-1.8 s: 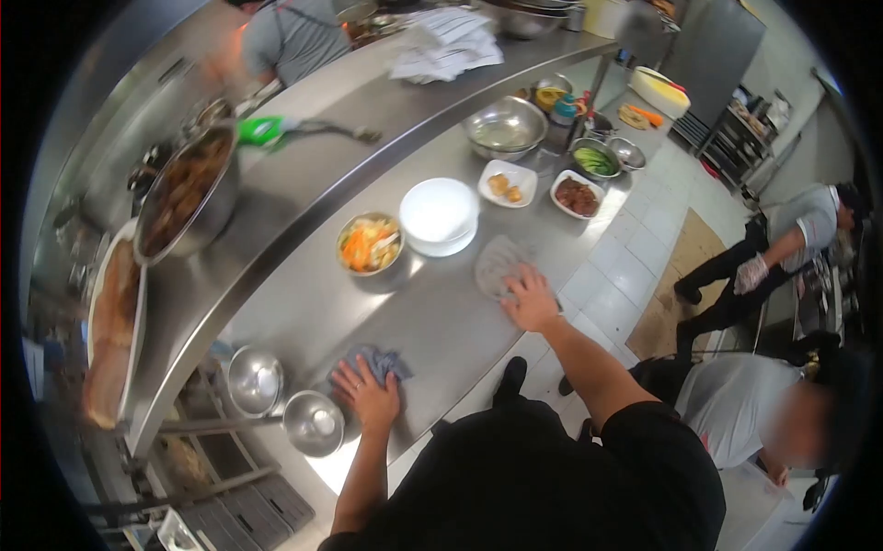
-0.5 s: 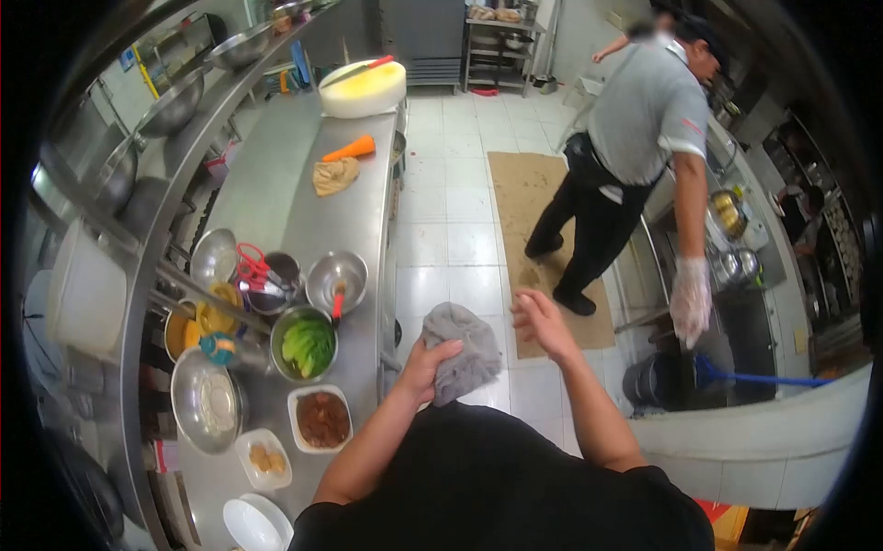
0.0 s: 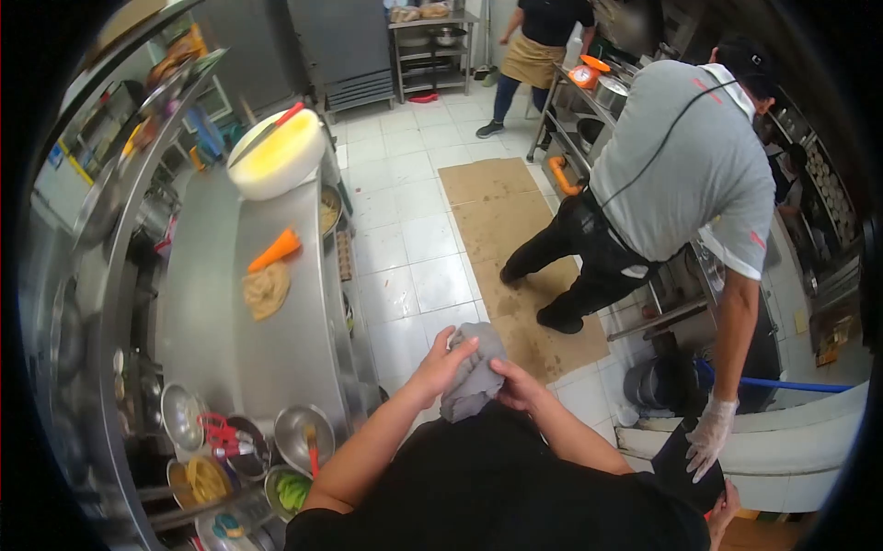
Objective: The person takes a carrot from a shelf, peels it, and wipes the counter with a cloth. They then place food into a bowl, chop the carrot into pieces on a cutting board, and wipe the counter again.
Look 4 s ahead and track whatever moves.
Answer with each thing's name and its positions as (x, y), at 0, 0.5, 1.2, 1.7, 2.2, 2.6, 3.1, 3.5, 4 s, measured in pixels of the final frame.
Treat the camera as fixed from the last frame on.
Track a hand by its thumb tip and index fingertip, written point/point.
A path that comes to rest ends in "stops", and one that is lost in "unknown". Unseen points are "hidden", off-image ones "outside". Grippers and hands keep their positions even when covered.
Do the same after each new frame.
gray cloth: (472, 371) (456, 263) hidden hidden hidden hidden hidden hidden hidden
long tapered carrot: (277, 249) (277, 249) (277, 249) (277, 249) (269, 241) (256, 212) (245, 158) (280, 117) (283, 117)
red-handled chef's knife: (268, 134) (268, 134) (268, 134) (268, 134) (268, 134) (260, 137) (290, 109) (286, 93) (285, 105)
left hand: (471, 336)/(452, 330) (387, 294)/(373, 296) (365, 177)/(362, 183) (291, 184)/(274, 184) (263, 239)/(252, 273) (261, 218)/(239, 226) (257, 161)/(240, 164) (290, 119)/(276, 125) (290, 115)/(275, 115)
right hand: (490, 359)/(469, 352) (450, 245)/(445, 259) (508, 175)/(512, 185) (385, 155)/(385, 156) (323, 97)/(314, 92) (292, 117)/(278, 115) (315, 94)/(308, 99) (315, 84)/(314, 84) (308, 94)/(307, 94)

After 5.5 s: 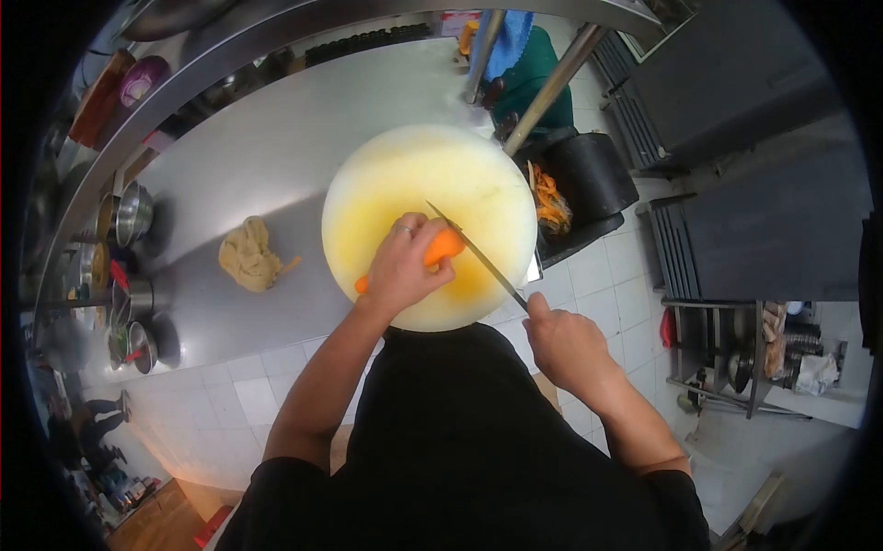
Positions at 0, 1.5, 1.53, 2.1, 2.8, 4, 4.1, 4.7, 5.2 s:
long tapered carrot: (421, 258) (420, 267) (420, 267) (414, 255) (420, 252) (372, 220) (360, 218) stops
red-handled chef's knife: (488, 266) (533, 186) (533, 186) (533, 186) (485, 244) (455, 233) (488, 227) (520, 270) (512, 303)
round carrot stem end: hidden (535, 259) (542, 256) (570, 171) hidden hidden hidden hidden hidden
thick carrot chunk: hidden hidden hidden hidden hidden (442, 227) (442, 227) (472, 246) (471, 245)
left hand: (444, 262)/(445, 230) (525, 286)/(524, 236) (521, 286)/(518, 231) (433, 263)/(407, 231) (421, 264)/(419, 242) (387, 236)/(378, 200) (389, 227)/(383, 187) (471, 270)/(467, 244) (466, 269)/(464, 241)
right hand: (534, 326)/(543, 319) (538, 247)/(524, 232) (546, 244)/(532, 230) (559, 199)/(562, 186) (514, 296)/(520, 289) (487, 300)/(503, 295) (502, 298)/(517, 295) (536, 323)/(548, 321) (546, 354)/(557, 350)

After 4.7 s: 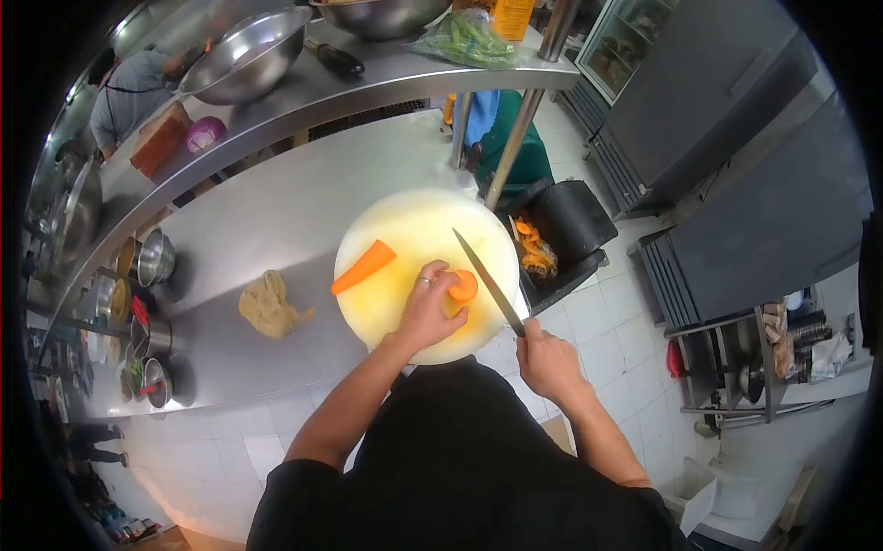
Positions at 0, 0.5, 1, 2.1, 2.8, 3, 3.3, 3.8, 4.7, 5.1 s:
red-handled chef's knife: (495, 291) (490, 313) (483, 297) (484, 317) (489, 324) (486, 323) (489, 321) (495, 318) (487, 326) (484, 325)
thick carrot chunk: (462, 285) (462, 285) (463, 286) (447, 296) (448, 299) (448, 300) (443, 304) stops
left hand: (462, 304)/(456, 282) (458, 304)/(454, 280) (465, 300)/(458, 274) (448, 301)/(444, 288) (448, 301)/(447, 290) (450, 301)/(447, 290) (443, 309)/(440, 293) (443, 320)/(438, 285) (441, 323)/(442, 299) (440, 322)/(442, 300)
right hand: (521, 343)/(532, 341) (531, 367)/(541, 363) (508, 325)/(515, 321) (524, 364)/(529, 356) (534, 378)/(539, 371) (524, 377)/(530, 371) (521, 361)/(528, 357) (507, 355)/(519, 366) (495, 358)/(516, 365) (492, 360)/(514, 363)

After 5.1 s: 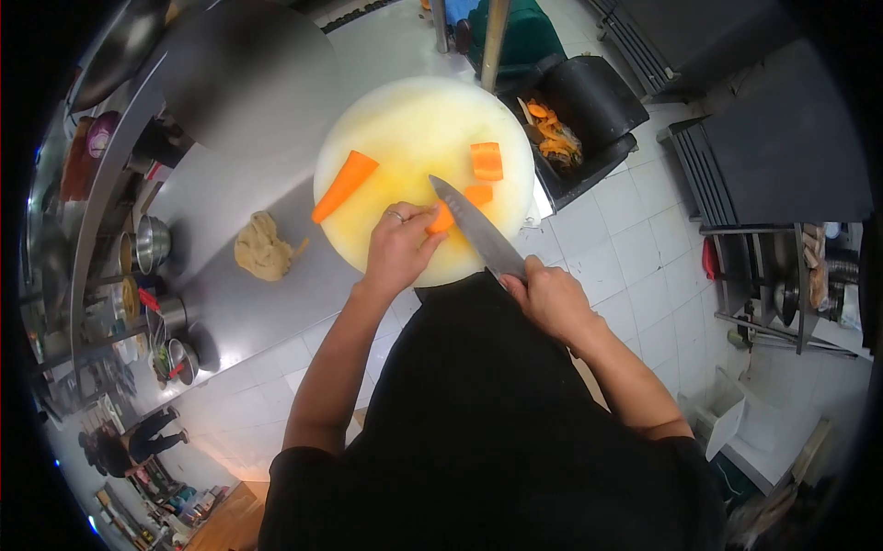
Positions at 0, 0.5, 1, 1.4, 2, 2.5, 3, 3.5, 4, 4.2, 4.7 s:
red-handled chef's knife: (487, 241) (504, 233) (497, 259) (488, 249) (487, 247) (493, 253) (484, 247) (497, 247) (497, 256) (496, 257) (489, 252)
right hand: (507, 277)/(535, 278) (524, 268)/(548, 274) (510, 283)/(528, 302) (501, 276)/(518, 291) (501, 273)/(515, 289) (507, 286)/(533, 295) (504, 281)/(528, 283) (517, 281)/(540, 285) (515, 289)/(539, 294) (515, 290)/(539, 295) (511, 286)/(534, 287)

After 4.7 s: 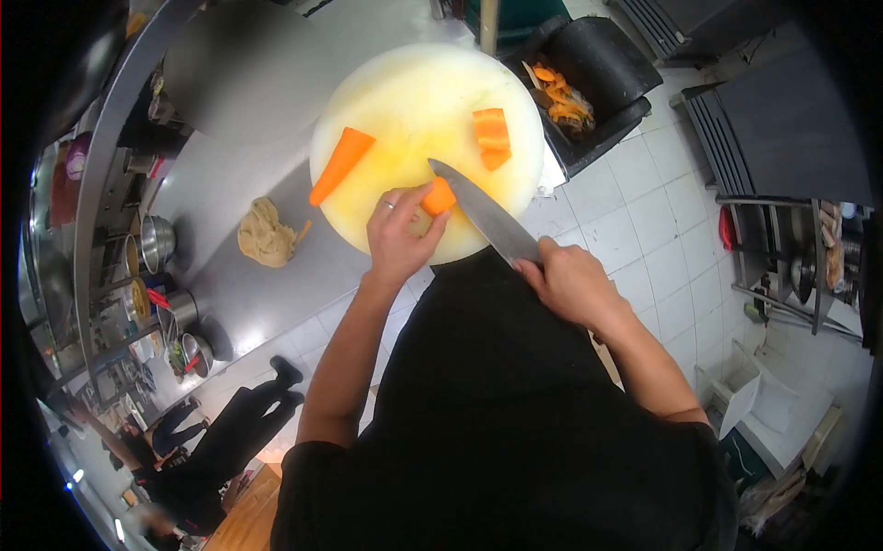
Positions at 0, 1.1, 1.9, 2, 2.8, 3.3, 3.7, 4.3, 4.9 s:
red-handled chef's knife: (498, 227) (513, 220) (498, 232) (497, 231) (493, 222) (495, 227) (490, 224) (513, 206) (517, 236)
right hand: (523, 263)/(548, 263) (535, 262)/(560, 265) (531, 272)/(554, 266) (530, 272)/(553, 266) (525, 267)/(550, 263) (523, 269)/(548, 268) (515, 266)/(544, 265) (529, 251)/(556, 265) (533, 274)/(560, 280)

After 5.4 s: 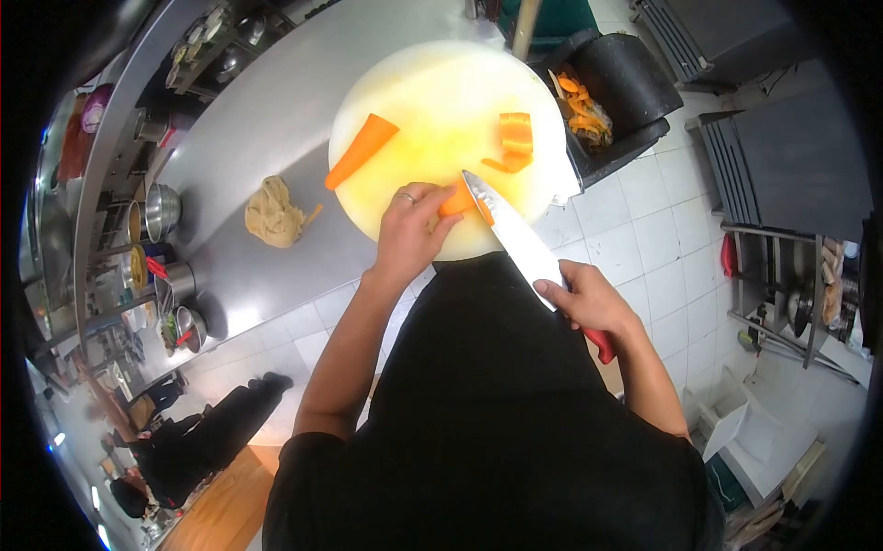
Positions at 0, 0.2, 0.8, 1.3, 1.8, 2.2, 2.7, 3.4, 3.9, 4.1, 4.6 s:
red-handled chef's knife: (524, 247) (523, 246) (525, 241) (527, 232) (520, 242) (515, 233) (522, 212) (516, 231) stops
right hand: (537, 284)/(553, 294) (537, 283)/(551, 293) (539, 276)/(565, 284) (540, 274)/(563, 278) (533, 278)/(546, 288) (525, 267)/(543, 278) (527, 248)/(539, 266) (538, 276)/(568, 274) stops

